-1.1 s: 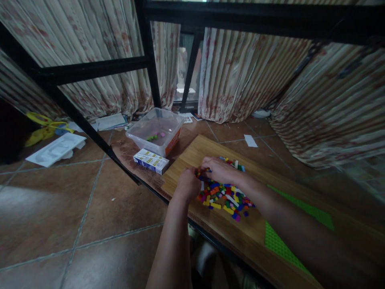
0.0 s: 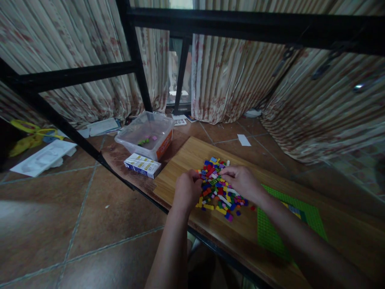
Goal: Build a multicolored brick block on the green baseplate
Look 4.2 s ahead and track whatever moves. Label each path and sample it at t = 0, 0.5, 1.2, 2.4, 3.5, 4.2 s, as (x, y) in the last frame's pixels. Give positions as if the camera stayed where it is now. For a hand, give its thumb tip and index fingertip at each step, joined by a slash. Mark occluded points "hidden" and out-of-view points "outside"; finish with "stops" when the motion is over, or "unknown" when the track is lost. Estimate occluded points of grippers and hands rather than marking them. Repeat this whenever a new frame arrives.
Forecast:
long yellow brick: hidden hidden hidden hidden (207, 206) (244, 200)
left hand: (200, 181)/(202, 182) (189, 178)/(195, 177) (203, 171)/(204, 177) (219, 180)/(221, 183) (198, 170)/(198, 171) (251, 191)/(250, 190)
right hand: (221, 175)/(218, 177) (199, 172)/(197, 172) (204, 171)/(201, 170) (231, 179)/(229, 176) (213, 211)/(210, 208) (255, 208)/(252, 206)

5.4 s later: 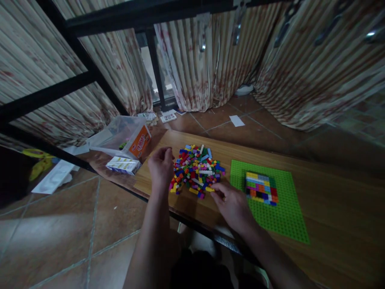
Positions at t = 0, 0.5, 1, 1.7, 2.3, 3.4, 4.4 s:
red brick: hidden hidden hidden (194, 174) (247, 165) (251, 172) (250, 172)
left hand: (173, 150)/(175, 150) (188, 160)/(190, 160) (177, 157)/(180, 157) (167, 158)/(171, 159) (202, 167)/(205, 166) (248, 190)/(245, 168) (246, 190)/(246, 164)
right hand: (215, 192)/(211, 191) (213, 185)/(208, 184) (199, 179)/(196, 173) (191, 176)/(195, 172) (243, 169)/(249, 167) (252, 173)/(254, 173) (248, 174)/(251, 173)

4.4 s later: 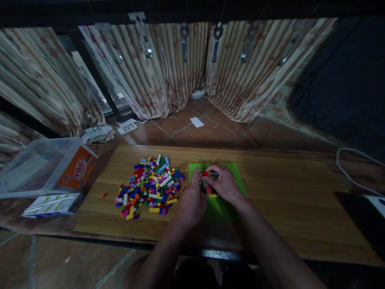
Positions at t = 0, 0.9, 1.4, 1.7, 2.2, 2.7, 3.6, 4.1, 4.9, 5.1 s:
long yellow brick: (172, 201) (172, 201) (172, 201) (172, 201) (172, 202) (210, 173) (209, 180) (204, 183) hidden hidden
left hand: (202, 194)/(199, 168) (202, 195)/(198, 169) (203, 196)/(200, 173) (179, 183)/(181, 166) (154, 179)/(153, 168) (181, 179)/(181, 173) (200, 182)/(202, 173) (199, 185)/(202, 173) (199, 189)/(202, 175) (200, 190)/(203, 175)
right hand: (202, 177)/(205, 175) (205, 173)/(203, 173) (205, 174)/(206, 174) (200, 178)/(199, 176) (174, 203)/(171, 206) (214, 176)/(209, 177) (213, 181)/(209, 177) (206, 186)/(203, 184) (208, 183)/(205, 183) (207, 182)/(204, 182)

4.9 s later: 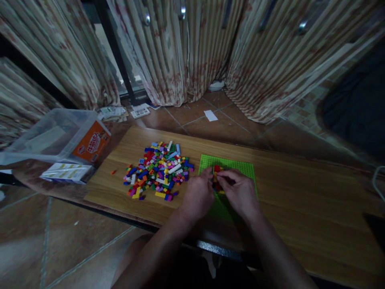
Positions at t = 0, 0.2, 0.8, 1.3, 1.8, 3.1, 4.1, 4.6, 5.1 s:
long yellow brick: (160, 194) (160, 194) (160, 194) (160, 194) (160, 194) (223, 175) (220, 176) stops
left hand: (208, 182)/(213, 168) (209, 183)/(214, 169) (209, 184)/(216, 171) (186, 165)/(188, 151) (151, 155)/(151, 146) (206, 180)/(208, 171) (210, 183)/(215, 174) (210, 183)/(218, 176) (211, 184)/(218, 176)
right hand: (219, 177)/(215, 177) (218, 176)/(214, 176) (218, 176)/(213, 178) (225, 172)/(221, 171) (165, 203)/(163, 201) (226, 177)/(225, 178) (222, 182)/(219, 173) (219, 183)/(216, 174) (222, 178)/(220, 172)

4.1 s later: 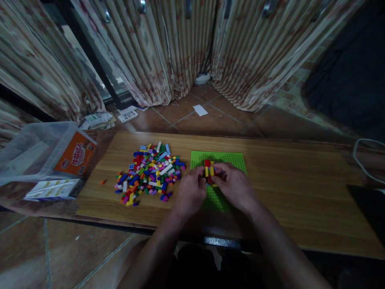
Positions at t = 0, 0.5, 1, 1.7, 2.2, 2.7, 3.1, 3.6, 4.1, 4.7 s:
left hand: (202, 179)/(207, 170) (202, 179)/(209, 171) (203, 180)/(209, 171) (203, 181)/(210, 171) (203, 182)/(210, 172) (220, 188)/(210, 167) (223, 192)/(210, 171) (158, 168)/(164, 164) (131, 184)/(136, 178) (127, 172)/(129, 171)
right hand: (214, 177)/(210, 168) (211, 177)/(208, 170) (213, 172)/(211, 167) (211, 170)/(209, 171) (211, 170)/(210, 171) (226, 159)/(225, 160) (220, 163)/(220, 164) (191, 182)/(191, 180) (184, 187)/(182, 189) (186, 184)/(183, 188)

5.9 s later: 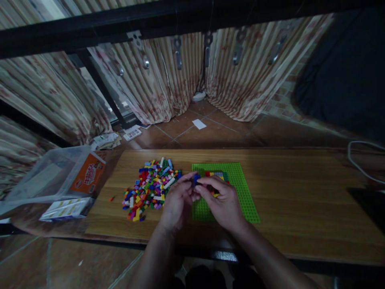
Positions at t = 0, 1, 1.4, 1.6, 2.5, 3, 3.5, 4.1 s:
blue brick: (196, 178) (157, 182) (177, 185) (193, 184) (214, 173) stops
left hand: (194, 183)/(196, 175) (158, 179)/(159, 175) (177, 180)/(176, 178) (190, 181)/(188, 181) (208, 183)/(209, 171) (214, 185)/(212, 174) (213, 184)/(211, 175) (212, 187)/(206, 171)
right hand: (199, 188)/(195, 186) (182, 202)/(178, 201) (183, 193)/(183, 184) (192, 187)/(191, 181) (217, 175)/(212, 170) (216, 174)/(211, 171) (215, 170)/(212, 172) (231, 162)/(227, 163)

